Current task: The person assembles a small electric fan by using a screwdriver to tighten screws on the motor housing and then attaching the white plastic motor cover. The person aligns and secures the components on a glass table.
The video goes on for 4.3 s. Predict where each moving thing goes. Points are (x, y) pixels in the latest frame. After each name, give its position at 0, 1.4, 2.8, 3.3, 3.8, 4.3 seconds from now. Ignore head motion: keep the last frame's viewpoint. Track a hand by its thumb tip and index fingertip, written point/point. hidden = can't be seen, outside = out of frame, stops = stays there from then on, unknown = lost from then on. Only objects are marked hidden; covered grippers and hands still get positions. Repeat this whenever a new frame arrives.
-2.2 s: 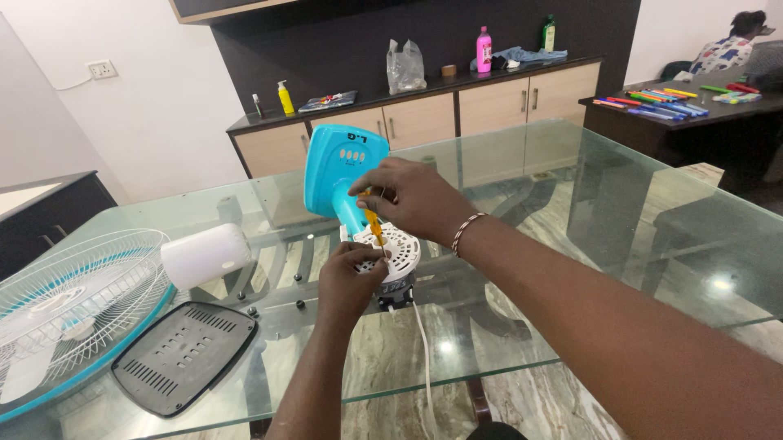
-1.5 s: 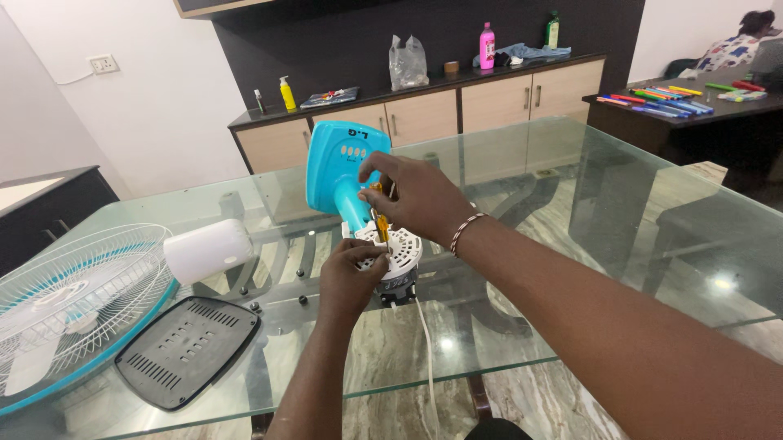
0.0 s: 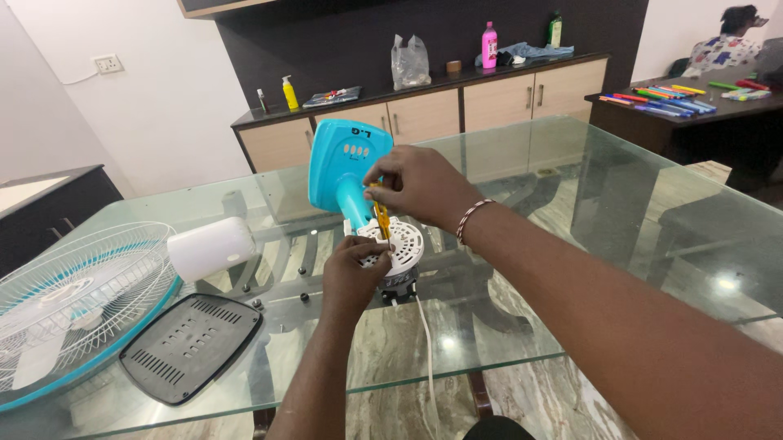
right hand: (366, 198)/(373, 187) (359, 197)/(390, 190) (359, 204)/(381, 189) (375, 201)/(360, 183) (367, 206)/(371, 183) (366, 205)/(380, 187)

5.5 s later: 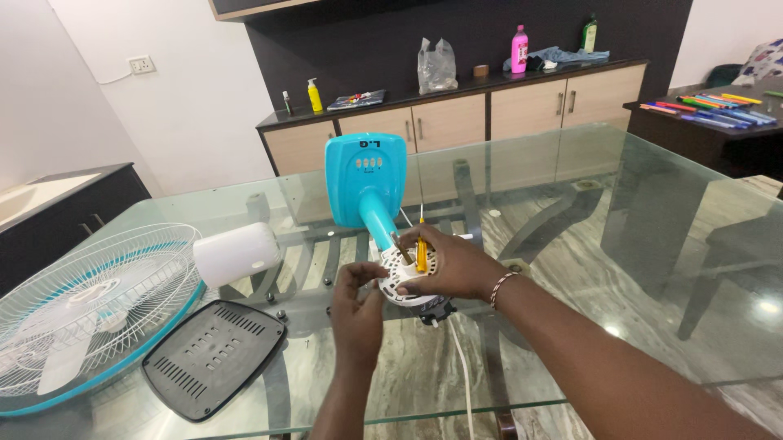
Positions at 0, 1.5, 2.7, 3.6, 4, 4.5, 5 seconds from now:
yellow-handled screwdriver: (422, 248) (412, 236) (415, 231) (432, 216) (435, 214) (436, 219) (437, 225)
teal fan body with motor: (379, 225) (376, 211) (368, 203) (361, 201) stops
small metal screw: hidden hidden (349, 215) (404, 216) (404, 217) (410, 222) (411, 229)
left hand: (381, 287)/(375, 271) (255, 277)/(256, 280) (347, 218)/(347, 209) (398, 220)/(401, 212) (395, 224)/(400, 215) (398, 231)/(404, 222) (400, 239)/(405, 231)
right hand: (402, 295)/(406, 244) (390, 269)/(395, 237) (398, 266)/(400, 235) (413, 258)/(421, 215) (411, 256)/(420, 216) (414, 261)/(421, 219) (416, 265)/(423, 226)

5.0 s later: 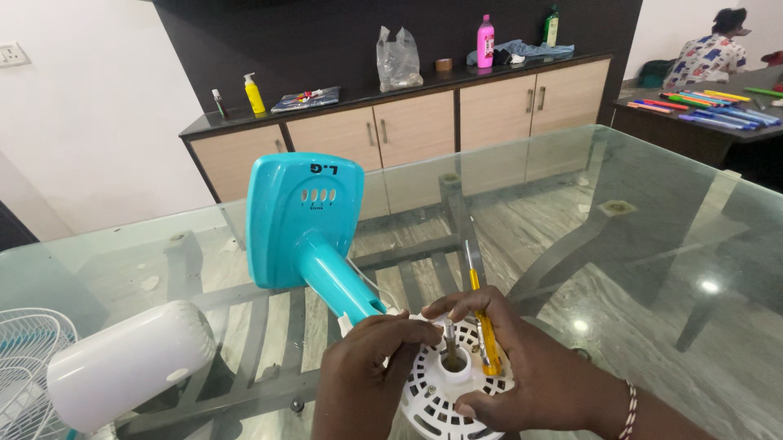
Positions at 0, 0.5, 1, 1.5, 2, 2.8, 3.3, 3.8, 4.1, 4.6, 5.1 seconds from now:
yellow-handled screwdriver: (483, 323) (481, 321) (483, 322) (481, 322) (481, 324) (482, 340) (472, 352) (512, 261) (463, 241) (491, 273) (543, 328)
teal fan body with motor: (341, 286) (339, 285) (339, 286) (339, 285) (339, 287) (352, 283) (379, 270) (376, 270) (363, 271) (380, 276) (435, 268)
small metal screw: (438, 330) (434, 330) (424, 338) hidden hidden hidden hidden hidden hidden hidden hidden
left hand: (419, 348)/(430, 336) (416, 351)/(430, 330) (418, 351)/(420, 328) (415, 368)/(424, 345) (415, 360)/(422, 339) (416, 366)/(420, 350) (409, 369)/(415, 355) (416, 363)/(422, 346) (409, 359)/(415, 345) (488, 362)/(437, 348) (479, 362)/(450, 357)
right hand: (462, 410)/(455, 319) (459, 408)/(450, 319) (463, 403)/(451, 319) (460, 407)/(453, 320) (458, 407)/(451, 325) (451, 413)/(447, 332) (421, 409)/(440, 329) (494, 282)/(484, 245) (466, 235)/(437, 261) (483, 275)/(456, 280) (538, 319)/(501, 308)

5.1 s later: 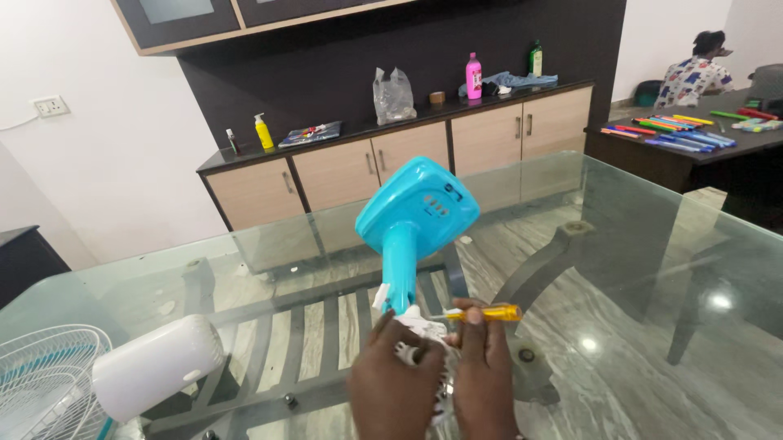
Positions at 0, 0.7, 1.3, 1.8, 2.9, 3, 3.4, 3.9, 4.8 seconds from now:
yellow-handled screwdriver: (480, 314) (447, 278) (398, 269) (391, 282) (379, 285) (381, 283) (380, 288) (377, 291) (373, 294)
teal fan body with motor: (400, 271) (444, 265) (452, 257) stops
left hand: (431, 340)/(411, 337) (412, 345)/(401, 323) (396, 353)/(392, 333) (390, 348)/(388, 334) (383, 344)/(383, 331) (383, 343)/(381, 333) (384, 346)/(383, 333) (381, 343)/(380, 334) (379, 337)/(378, 330)
right hand: (473, 307)/(452, 301) (437, 280)/(428, 280) (394, 284)/(389, 222) (393, 293)/(378, 234) (379, 279)/(354, 244) (381, 279)/(360, 243) (378, 284)/(355, 244) (374, 289)/(351, 251) (359, 276)/(353, 257)

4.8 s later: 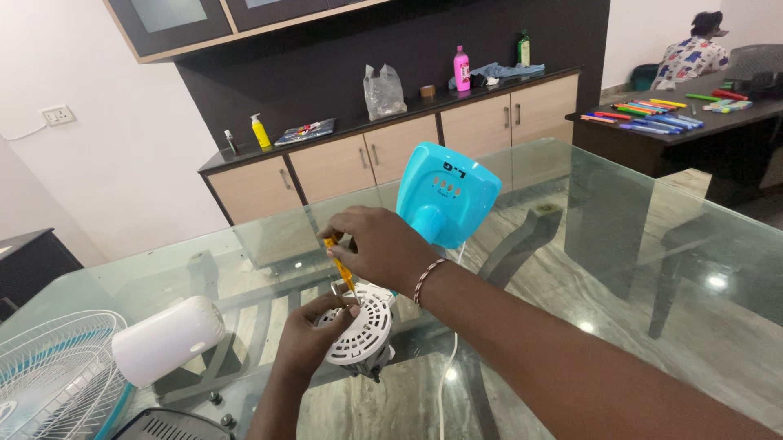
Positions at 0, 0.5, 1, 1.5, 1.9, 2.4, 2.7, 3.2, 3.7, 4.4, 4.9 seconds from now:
right hand: (329, 252)/(324, 236) (323, 254)/(323, 240) (321, 253)/(318, 241) (324, 258)/(320, 240) (322, 253)/(315, 234) (322, 252)/(312, 237) (315, 254)/(330, 243) (326, 254)/(315, 237) (321, 254)/(310, 244) (334, 246)/(329, 239) (333, 248)/(339, 239)

